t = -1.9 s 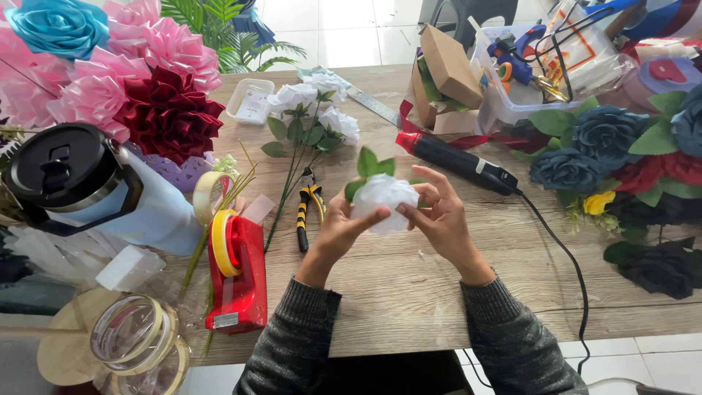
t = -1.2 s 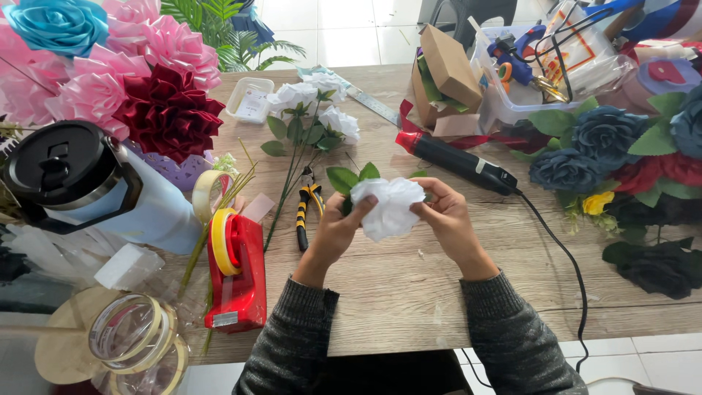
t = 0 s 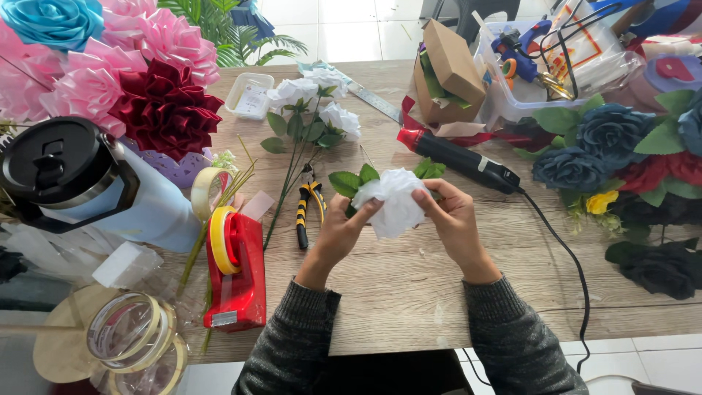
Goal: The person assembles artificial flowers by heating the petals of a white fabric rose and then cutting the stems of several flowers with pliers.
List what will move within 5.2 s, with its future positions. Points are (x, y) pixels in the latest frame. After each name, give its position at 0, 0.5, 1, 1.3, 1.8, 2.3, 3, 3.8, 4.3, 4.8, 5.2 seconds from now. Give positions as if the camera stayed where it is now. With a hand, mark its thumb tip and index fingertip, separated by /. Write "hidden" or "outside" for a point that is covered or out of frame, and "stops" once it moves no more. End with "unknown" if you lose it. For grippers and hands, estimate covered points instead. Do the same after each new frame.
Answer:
single white fabric rose with leaves: (391, 201) (398, 209) (401, 211) (391, 211) (401, 228) (399, 213) (389, 206) (392, 192) (384, 202) (378, 194) (384, 189)
left hand: (376, 207)/(375, 200) (411, 241)/(390, 180) (375, 219)/(387, 182) (375, 193)/(391, 193) (386, 202)/(390, 225) (403, 229)/(400, 197) (361, 181)/(379, 194) (383, 212)/(378, 174) (367, 184)/(378, 191) (341, 178)/(364, 177) (366, 184)/(367, 184)
right hand: (416, 192)/(412, 186) (411, 194)/(412, 196) (407, 209)/(430, 169) (417, 202)/(419, 181) (413, 194)/(415, 204) (412, 194)/(409, 191) (403, 210)/(400, 172) (402, 218)/(411, 168) (392, 228)/(409, 163) (393, 225)/(407, 165) (401, 220)/(413, 167)

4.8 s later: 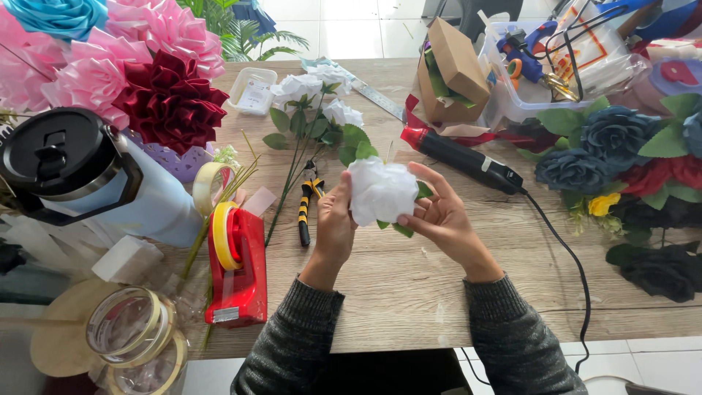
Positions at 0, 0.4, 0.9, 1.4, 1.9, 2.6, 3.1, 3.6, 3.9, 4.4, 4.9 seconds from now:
single white fabric rose with leaves: (383, 191) (389, 186) (387, 180) (386, 197) (382, 209) (399, 215) (401, 219) (412, 225) (400, 209) (393, 201) (394, 195)
left hand: (345, 174)/(369, 174) (372, 181)/(372, 181) (365, 179)/(368, 179) (366, 185)/(340, 152) (362, 182)/(372, 179) (379, 189)/(390, 192) (390, 197)/(394, 199) (398, 202)/(400, 210) (390, 193)/(386, 195) (389, 209)/(376, 179) (407, 234)/(367, 171)
right hand: (398, 222)/(413, 162) (405, 217)/(419, 165) (390, 232)/(417, 165) (414, 200)/(423, 169) (425, 216)/(418, 170) (411, 208)/(409, 189) (415, 203)/(405, 187) (411, 202)/(413, 197) (421, 201)/(412, 186) (455, 175)/(413, 196) (422, 194)/(417, 198)

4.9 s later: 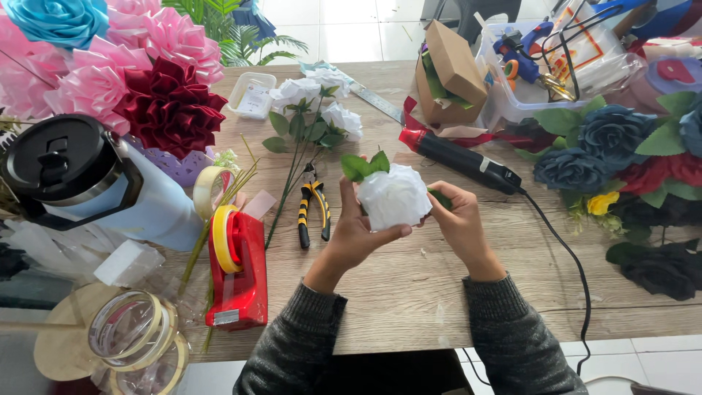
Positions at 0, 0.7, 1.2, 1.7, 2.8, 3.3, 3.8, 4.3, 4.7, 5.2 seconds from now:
single white fabric rose with leaves: (393, 196) (394, 202) (405, 193) (398, 201) (399, 210) (400, 220) (397, 202) (397, 200) (395, 194) (392, 194)
left hand: (406, 234)/(366, 172) (401, 228)/(373, 175) (378, 203)/(373, 163) (386, 207)/(379, 174) (389, 198)/(395, 194) (384, 196)/(393, 199) (365, 181)/(383, 183) (368, 183)/(382, 193) (357, 174)/(384, 180) (344, 178)/(379, 184)
right hand: (420, 195)/(415, 199) (409, 212)/(412, 185) (415, 203)/(418, 176) (410, 206)/(417, 176) (413, 198)/(409, 199) (424, 193)/(425, 204) (414, 218)/(416, 173) (416, 208)/(417, 173) (423, 205)/(422, 175) (439, 189)/(429, 186)

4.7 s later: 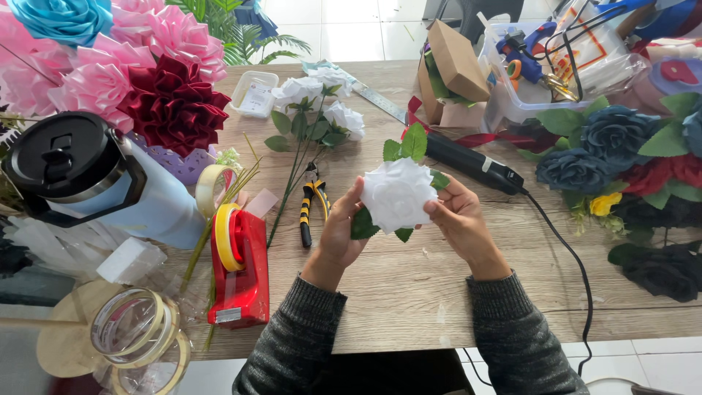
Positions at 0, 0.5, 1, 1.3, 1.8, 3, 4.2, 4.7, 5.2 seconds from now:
single white fabric rose with leaves: (398, 193) (395, 193) (432, 178) (537, 93) outside (598, 54) outside (629, 41) (629, 35)
left hand: (361, 173)/(387, 179) (348, 177)/(383, 183) (397, 175)/(412, 153) (496, 73)/(520, 55) outside (590, 34)/(580, 34) (635, 10)/(624, 8) (629, 5)/(622, 0) (610, 7)/(612, 2)
right hand: (426, 205)/(425, 174) (442, 188)/(432, 186) (488, 171)/(467, 164) (575, 98)/(570, 84) outside (629, 39)/(633, 31) (698, 2)/outside outside outside

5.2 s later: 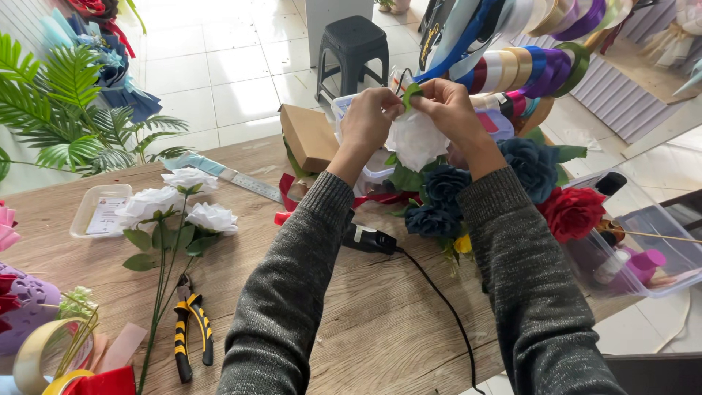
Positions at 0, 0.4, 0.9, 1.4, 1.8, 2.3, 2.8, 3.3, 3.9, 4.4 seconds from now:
bunch of white artificial roses: (175, 224) (175, 224) (175, 224) (175, 224) (175, 224) (175, 224) (175, 224) (175, 224) (63, 270) (146, 281)
left hand: (402, 109)/(402, 104) (403, 108)/(405, 104) (404, 108)/(404, 107) (408, 111)/(407, 109) (402, 108)/(404, 103) (363, 126)/(362, 127) (330, 225)/(327, 225) (226, 254)/(195, 233) (230, 267)/(246, 247) (270, 300)/(277, 279)
right hand: (407, 99)/(409, 91) (408, 104)/(413, 96) (414, 103)/(418, 95) (412, 101)/(417, 93) (415, 103)/(419, 93) (430, 92)/(436, 72) (341, 218)/(335, 214) (313, 254)/(306, 253) (286, 278)/(279, 273) (285, 298)/(277, 279)

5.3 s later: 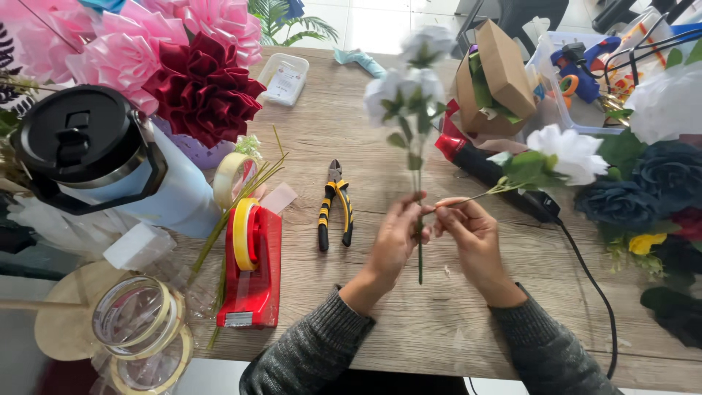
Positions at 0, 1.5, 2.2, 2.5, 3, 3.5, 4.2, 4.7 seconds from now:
bunch of white artificial roses: (415, 121) (371, 100) (425, 117) (432, 115) (433, 115) (444, 117) (422, 127) (422, 127)
yellow and black cutting pliers: (336, 199) (435, 203) (434, 203) (436, 205) (434, 215) (446, 217) (437, 221) (437, 215)
left hand: (415, 206)/(424, 192) (378, 189)/(382, 178) (398, 200)/(405, 195) (397, 199)/(405, 196) (401, 202)/(407, 198) (388, 207)/(408, 194) (473, 254)/(442, 222) (465, 250)/(440, 224)
right hand: (440, 212)/(437, 207) (425, 225)/(441, 225) (430, 213)/(441, 213) (425, 217)/(440, 213) (419, 220)/(438, 198) (422, 219)/(435, 217) (412, 219)/(417, 218) (411, 217)/(422, 220)

